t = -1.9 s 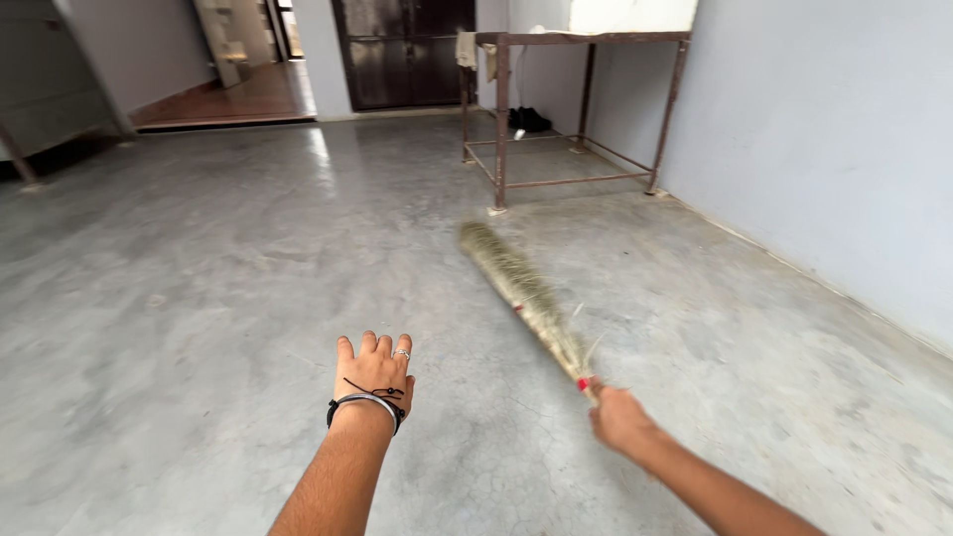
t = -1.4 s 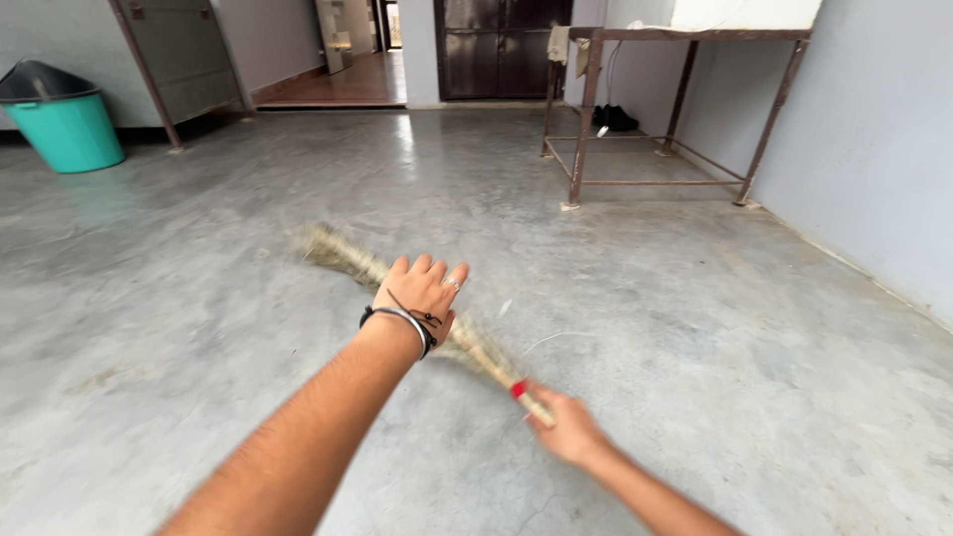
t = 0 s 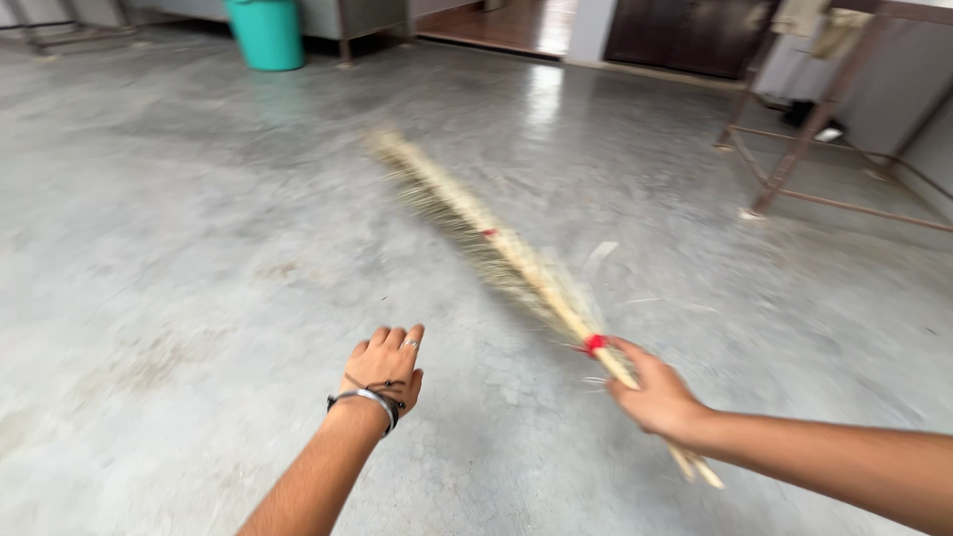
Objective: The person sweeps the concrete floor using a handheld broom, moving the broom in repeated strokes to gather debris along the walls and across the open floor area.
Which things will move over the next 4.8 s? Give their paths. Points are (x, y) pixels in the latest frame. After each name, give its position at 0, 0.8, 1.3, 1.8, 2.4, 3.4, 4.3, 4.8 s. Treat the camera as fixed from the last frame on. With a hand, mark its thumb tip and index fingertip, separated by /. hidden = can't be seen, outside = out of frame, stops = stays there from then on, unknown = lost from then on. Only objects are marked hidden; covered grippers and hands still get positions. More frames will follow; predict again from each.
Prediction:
straw hand broom with red ties: (499, 250) (450, 301) outside (482, 332) (303, 336) (337, 256) outside (259, 292)
left hand: (414, 375)/(415, 330) (479, 378)/(498, 354) (510, 390)/(506, 361) (435, 394)/(433, 370) (355, 381)/(353, 349) (286, 418)/(285, 376) (90, 500)/(53, 467) (161, 432)/(130, 398)
right hand: (611, 388)/(606, 343) (601, 428)/(593, 394) (667, 473)/(638, 454) (659, 380)/(657, 363) (545, 394)/(556, 388) (435, 324)/(460, 322) outside/(276, 516) (389, 352)/(415, 345)

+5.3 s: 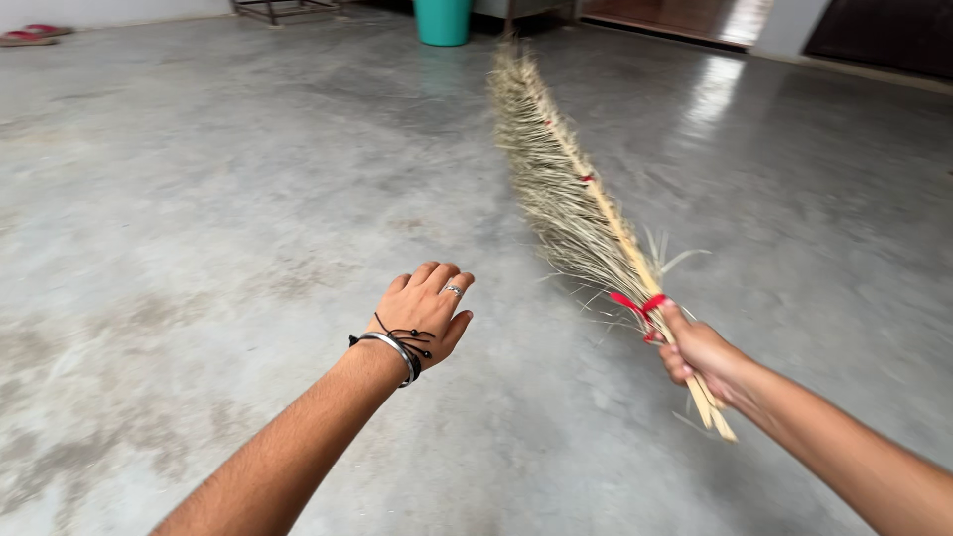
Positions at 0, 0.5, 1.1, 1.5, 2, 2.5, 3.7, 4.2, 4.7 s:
straw hand broom with red ties: (581, 201) outside (696, 299) outside outside outside (918, 202) (796, 145) outside
left hand: (465, 315)/(465, 280) (651, 308)/(678, 274) (783, 267)/(797, 255) outside outside outside (914, 241)/(933, 216) (810, 212)/(816, 190) (750, 196)/(757, 176)
right hand: (668, 305)/(658, 342) outside (717, 436)/(726, 423) outside outside outside (935, 320)/(944, 287) (879, 259)/(873, 225) (892, 298)/(937, 289)

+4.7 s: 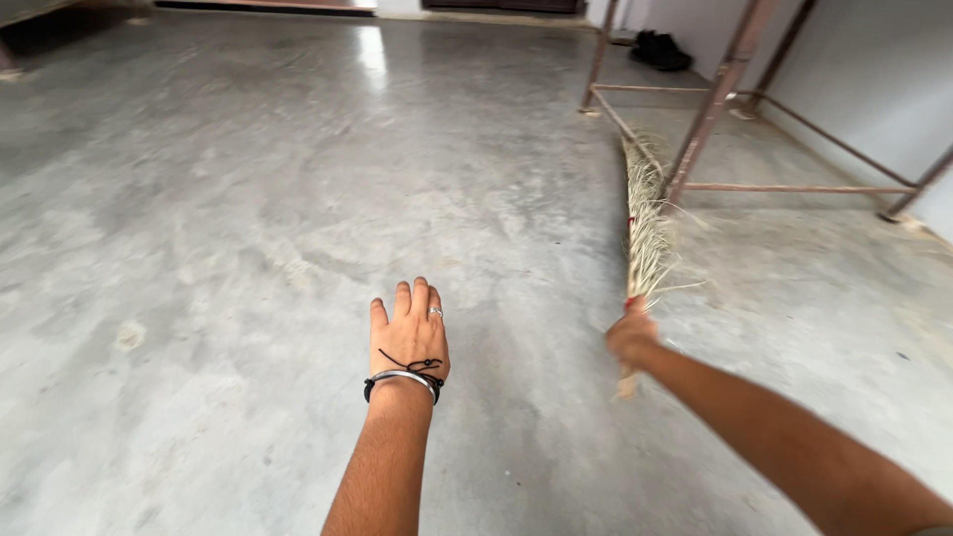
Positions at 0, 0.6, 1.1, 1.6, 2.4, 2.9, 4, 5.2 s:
straw hand broom with red ties: (642, 223) (327, 280) (458, 182) (570, 239) (602, 225) outside (894, 274) (773, 229)
left hand: (433, 327)/(428, 286) (356, 345)/(351, 309) (400, 337)/(406, 298) (481, 351)/(494, 324) (672, 290)/(689, 287) (952, 335)/outside (881, 191)/(915, 178) (746, 161)/(762, 150)
right hand: (619, 329)/(645, 297) (413, 478)/(399, 414) (529, 335)/(527, 290) (610, 363)/(597, 327) (757, 349)/(738, 313) outside outside (851, 361)/(838, 321)

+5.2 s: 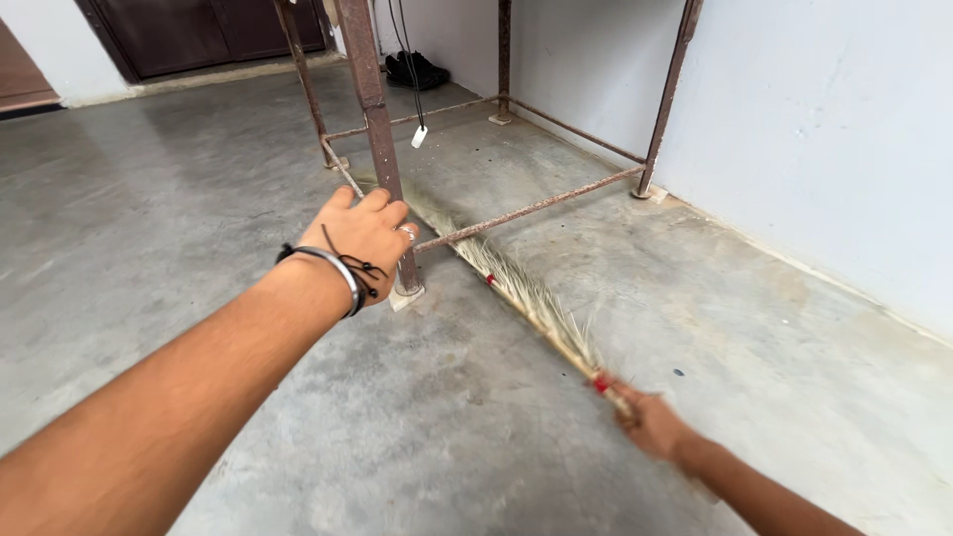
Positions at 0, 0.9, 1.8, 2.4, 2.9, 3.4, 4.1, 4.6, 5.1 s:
straw hand broom with red ties: (502, 280) (657, 357) (367, 509) (365, 307) outside (368, 286) outside outside (138, 329)
left hand: (378, 258)/(402, 231) (478, 410)/(507, 394) (410, 418)/(423, 402) (69, 493)/(104, 437) (22, 512)/(61, 453) (13, 508)/(29, 449) outside outside outside
right hand: (618, 411)/(595, 365) outside/(933, 481) outside (440, 457)/(434, 416) (289, 510)/(259, 477) (443, 418)/(444, 375) outside (76, 414)/(80, 358) (262, 441)/(255, 395)

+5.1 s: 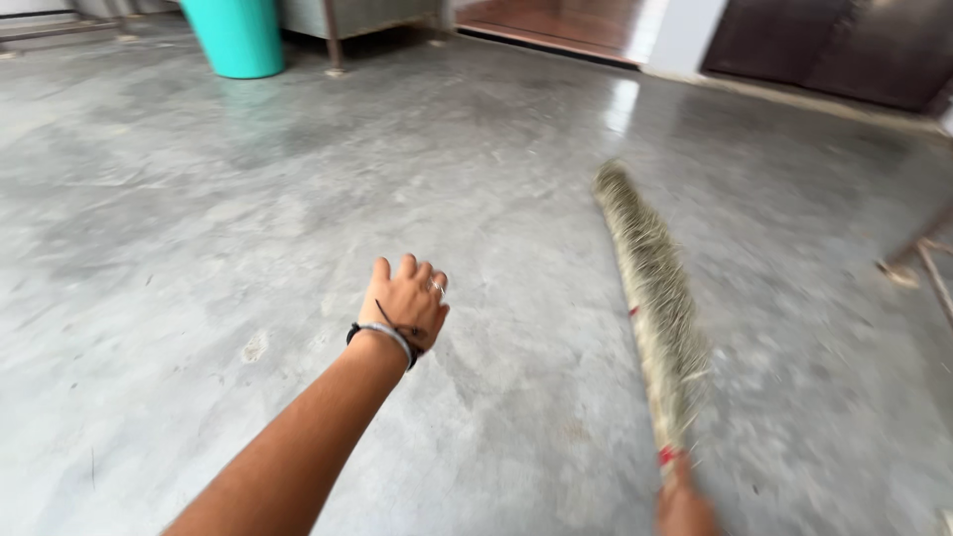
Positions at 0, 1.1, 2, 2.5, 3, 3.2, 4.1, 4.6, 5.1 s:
straw hand broom with red ties: (655, 310) outside (368, 276) outside outside (150, 359) (338, 405) (425, 240) (922, 266)
left hand: (438, 303)/(425, 277) (208, 494)/(208, 446) (168, 454)/(165, 424) (52, 519)/(71, 476) outside outside (136, 428)/(154, 400) (303, 342)/(315, 321) (543, 309)/(548, 279)
right hand: (662, 481)/(687, 441) (515, 507)/(477, 465) (518, 341)/(522, 324) (382, 447)/(378, 430) (329, 455)/(341, 416) (354, 391)/(376, 367) (544, 396)/(555, 376) (567, 309)/(579, 348) (889, 399)/(887, 402)

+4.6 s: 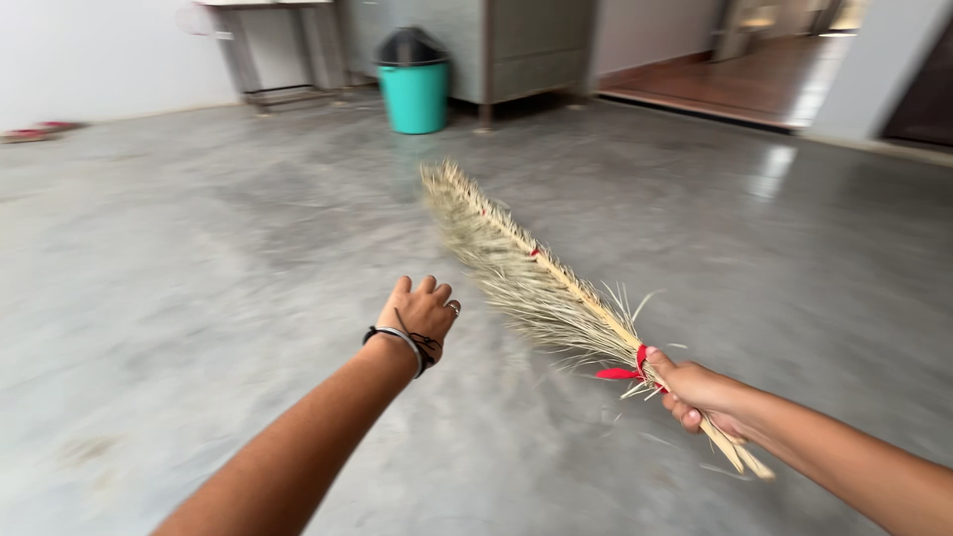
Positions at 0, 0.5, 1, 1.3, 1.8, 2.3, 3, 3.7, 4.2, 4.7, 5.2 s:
straw hand broom with red ties: (533, 271) outside (807, 318) (795, 236) outside (774, 284) outside (694, 213) (849, 186) outside outside
left hand: (430, 330)/(440, 317) (624, 335)/(633, 312) (753, 314)/(757, 293) (806, 287)/(814, 251) outside outside outside (731, 255)/(756, 238) (731, 231)/(760, 218) (870, 201)/(905, 192) outside
right hand: (656, 351)/(665, 391) outside (841, 448)/(826, 434) (880, 370)/(888, 348) outside (873, 452)/(880, 425) outside (722, 321)/(724, 291) (859, 298)/(895, 269) outside outside

